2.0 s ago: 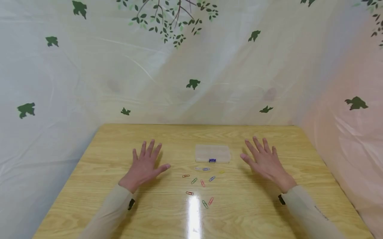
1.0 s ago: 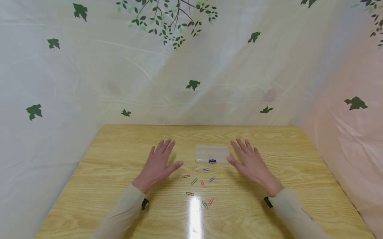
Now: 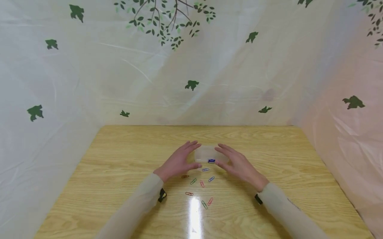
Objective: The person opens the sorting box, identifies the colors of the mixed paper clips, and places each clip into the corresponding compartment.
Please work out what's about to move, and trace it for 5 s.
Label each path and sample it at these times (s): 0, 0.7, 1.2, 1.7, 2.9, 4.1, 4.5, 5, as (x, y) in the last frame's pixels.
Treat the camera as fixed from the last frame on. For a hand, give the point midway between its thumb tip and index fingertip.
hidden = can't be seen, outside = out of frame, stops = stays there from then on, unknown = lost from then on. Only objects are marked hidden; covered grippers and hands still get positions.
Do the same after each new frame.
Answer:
right hand: (216, 155) (214, 161) (214, 160) (214, 160) (216, 164) (222, 155) stops

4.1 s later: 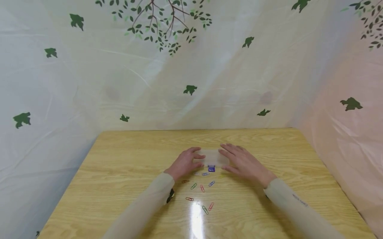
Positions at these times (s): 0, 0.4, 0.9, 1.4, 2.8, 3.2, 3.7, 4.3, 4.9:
left hand: (205, 160) (205, 161) (205, 161) (205, 161) (201, 156) (201, 154) (200, 154) stops
right hand: (221, 159) (219, 157) (219, 159) (220, 160) (221, 159) (220, 159) (220, 157) (222, 151) (226, 142)

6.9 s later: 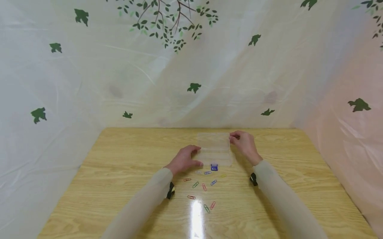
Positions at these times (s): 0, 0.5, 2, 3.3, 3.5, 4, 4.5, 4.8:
right hand: (231, 137) (230, 144) (230, 146) (222, 173) stops

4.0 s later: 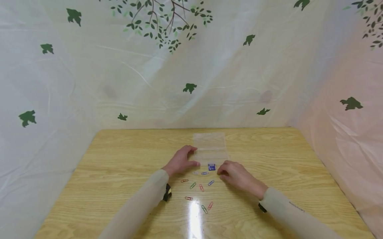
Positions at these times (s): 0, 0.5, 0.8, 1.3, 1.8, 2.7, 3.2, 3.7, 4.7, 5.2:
yellow paper clip: (217, 175) (219, 175) (219, 174) (221, 164) (222, 155) (222, 149) (222, 150) (222, 154) stops
right hand: (220, 176) (221, 176) (221, 175) (222, 165) (223, 155) (225, 149) (223, 150) (223, 149) (218, 162) (214, 173)

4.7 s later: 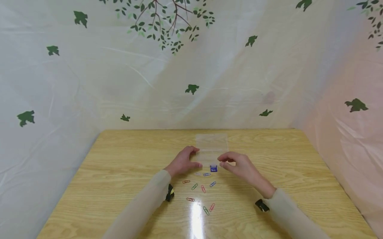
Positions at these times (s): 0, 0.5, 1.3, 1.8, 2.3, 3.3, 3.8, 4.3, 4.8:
blue paper clip: (213, 184) (213, 184) (213, 184) (212, 185) (212, 187) (217, 170) (221, 162) (221, 155) (220, 150)
right hand: (220, 162) (215, 174) (212, 183) (212, 186) (214, 186) (219, 171) (222, 163) (222, 156) (221, 150)

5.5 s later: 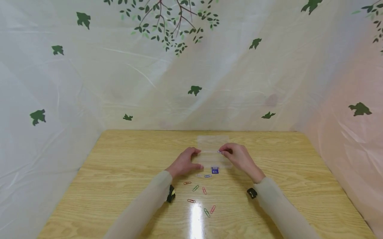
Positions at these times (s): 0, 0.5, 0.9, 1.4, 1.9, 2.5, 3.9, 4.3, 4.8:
right hand: (221, 152) (219, 152) (218, 153) (219, 152) (219, 157) (216, 171) (210, 199) (210, 205) (211, 209)

